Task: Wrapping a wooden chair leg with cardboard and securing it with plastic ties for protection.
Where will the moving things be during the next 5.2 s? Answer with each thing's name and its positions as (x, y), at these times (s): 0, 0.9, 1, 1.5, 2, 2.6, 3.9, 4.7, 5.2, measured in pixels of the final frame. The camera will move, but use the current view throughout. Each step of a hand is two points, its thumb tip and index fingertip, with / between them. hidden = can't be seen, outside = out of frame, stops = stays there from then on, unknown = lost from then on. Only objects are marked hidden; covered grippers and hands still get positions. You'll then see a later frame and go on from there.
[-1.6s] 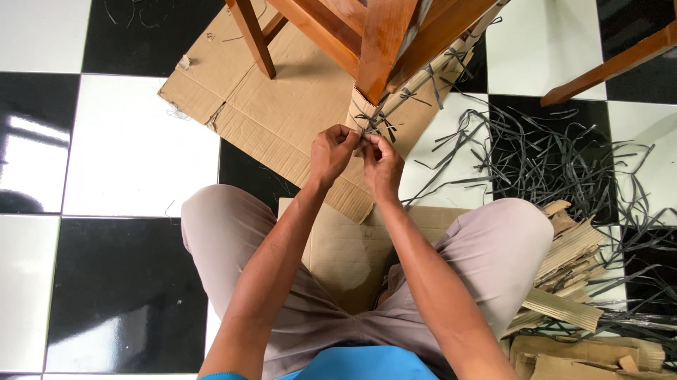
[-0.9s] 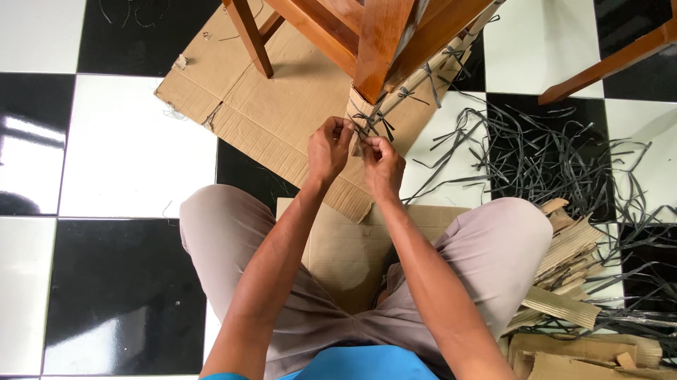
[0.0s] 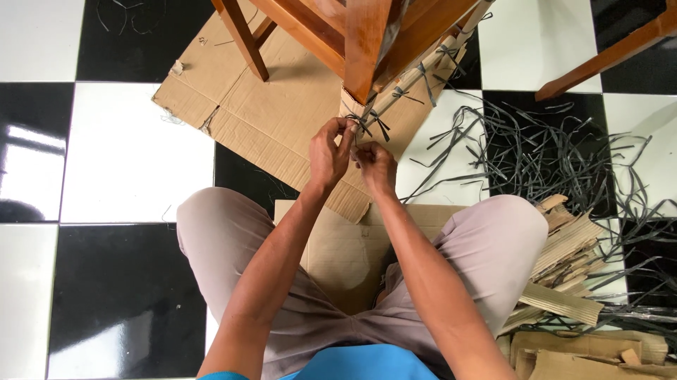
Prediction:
black plastic tie: (422, 164) (422, 164) (422, 164) (432, 162) (396, 165) (364, 171) (327, 120) (344, 155) (350, 164)
left hand: (353, 128)/(353, 128) (379, 180)/(381, 175) (380, 190)/(382, 185) (378, 211)/(378, 207) (370, 195)/(369, 182) (361, 169)/(364, 176) (334, 131)/(342, 124) (339, 150)/(335, 150) (355, 159)/(355, 160)
right hand: (352, 151)/(353, 152) (394, 180)/(398, 176) (403, 176)/(409, 172) (424, 180)/(428, 173) (391, 172)/(387, 172) (362, 172)/(361, 172) (370, 131)/(370, 135) (357, 159)/(356, 158) (349, 178)/(347, 179)

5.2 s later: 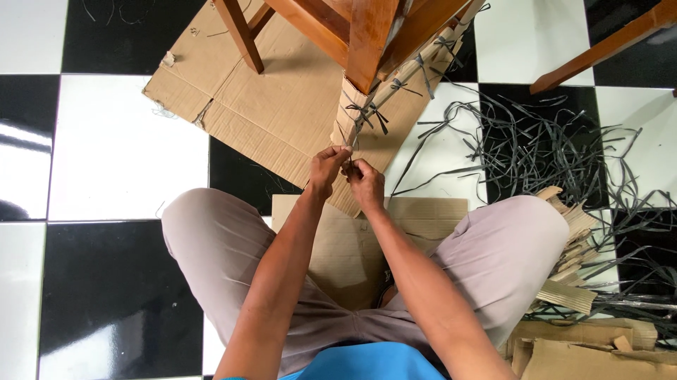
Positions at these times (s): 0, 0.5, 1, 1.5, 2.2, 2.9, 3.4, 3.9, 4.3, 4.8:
left hand: (352, 150)/(351, 150) (354, 156)/(352, 156) (354, 164)/(352, 157) (345, 155)/(342, 160) (331, 139)/(345, 146) (347, 159)/(347, 154) (346, 158)/(344, 158) (336, 151)/(334, 152) (331, 143)/(329, 145) (338, 155)/(340, 151)
right hand: (346, 168)/(344, 169) (355, 164)/(351, 156) (350, 152)/(352, 149) (354, 157)/(349, 151) (351, 152)/(355, 151) (352, 157)/(347, 153) (353, 158)/(350, 149) (365, 143)/(369, 142) (367, 144)/(367, 143) (355, 157)/(351, 150)

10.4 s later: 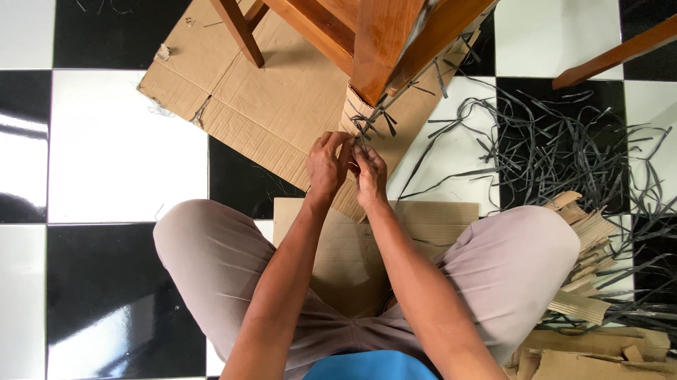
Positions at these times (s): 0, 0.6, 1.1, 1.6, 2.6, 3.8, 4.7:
black plastic tie: (357, 140) (357, 140) (358, 137) (359, 129) (350, 128) stops
black plastic tie: (450, 176) (450, 176) (450, 176) (450, 176) (458, 168) (371, 159) (330, 129)
left hand: (351, 142)/(351, 140) (348, 134)/(349, 136) (349, 137)/(351, 134) (353, 164)/(352, 160) (363, 189)/(365, 185) (362, 180)/(362, 178) (321, 142)/(332, 110)
right hand: (355, 146)/(353, 148) (355, 155)/(356, 160) (343, 171)/(340, 170) (374, 185)/(376, 182) (407, 187)/(417, 178) (367, 159)/(367, 155) (362, 143)/(370, 141)

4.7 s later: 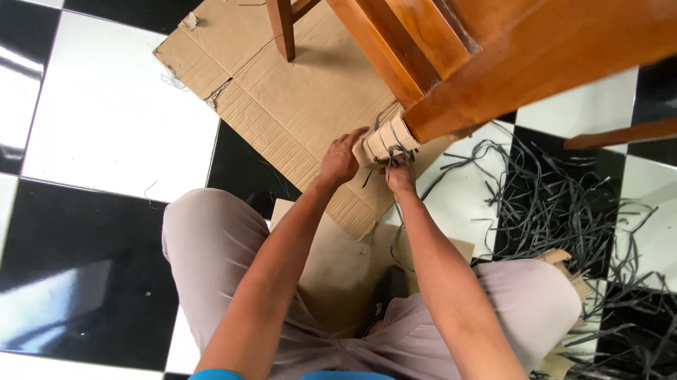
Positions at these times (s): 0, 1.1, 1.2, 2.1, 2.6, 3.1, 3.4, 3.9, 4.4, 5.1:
black plastic tie: (387, 164) (377, 161) (378, 160) (375, 169) (378, 179) (379, 175) (379, 172) (377, 171) (376, 172) (372, 170)
left hand: (347, 156)/(365, 128) (354, 163)/(354, 163) (358, 165)/(357, 162) (366, 169)/(367, 169) (362, 188)/(366, 183) (363, 173)/(362, 169) (367, 162)/(367, 165) (367, 155)/(372, 167) (366, 179)/(368, 165) (360, 169)/(356, 174)
right hand: (380, 162)/(386, 160) (376, 168)/(377, 166) (374, 171)/(375, 169) (368, 178)/(370, 170) (377, 175)/(371, 165) (372, 181)/(367, 172) (373, 179)/(370, 179) (376, 174)/(374, 170) (372, 178)/(369, 174) (367, 178)/(366, 173)

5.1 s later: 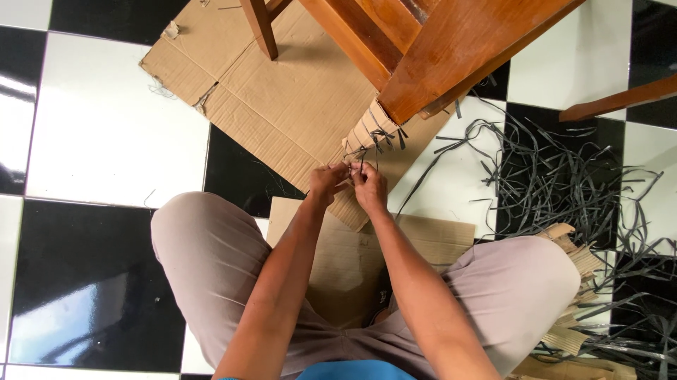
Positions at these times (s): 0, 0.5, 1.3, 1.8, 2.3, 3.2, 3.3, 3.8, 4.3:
left hand: (346, 164)/(343, 168) (336, 156)/(334, 158) (319, 141)/(320, 144) (349, 159)/(349, 165) (350, 165)/(352, 159) (355, 165)/(357, 167) (356, 165)/(357, 167) (355, 167)/(355, 165) (353, 164)/(356, 160)
right hand: (353, 172)/(351, 166) (370, 166)/(367, 165) (372, 165)/(370, 162) (359, 170)/(358, 160) (358, 168)/(354, 167) (362, 168)/(362, 165) (362, 168)/(360, 163) (358, 167)/(355, 158) (361, 162)/(359, 162)

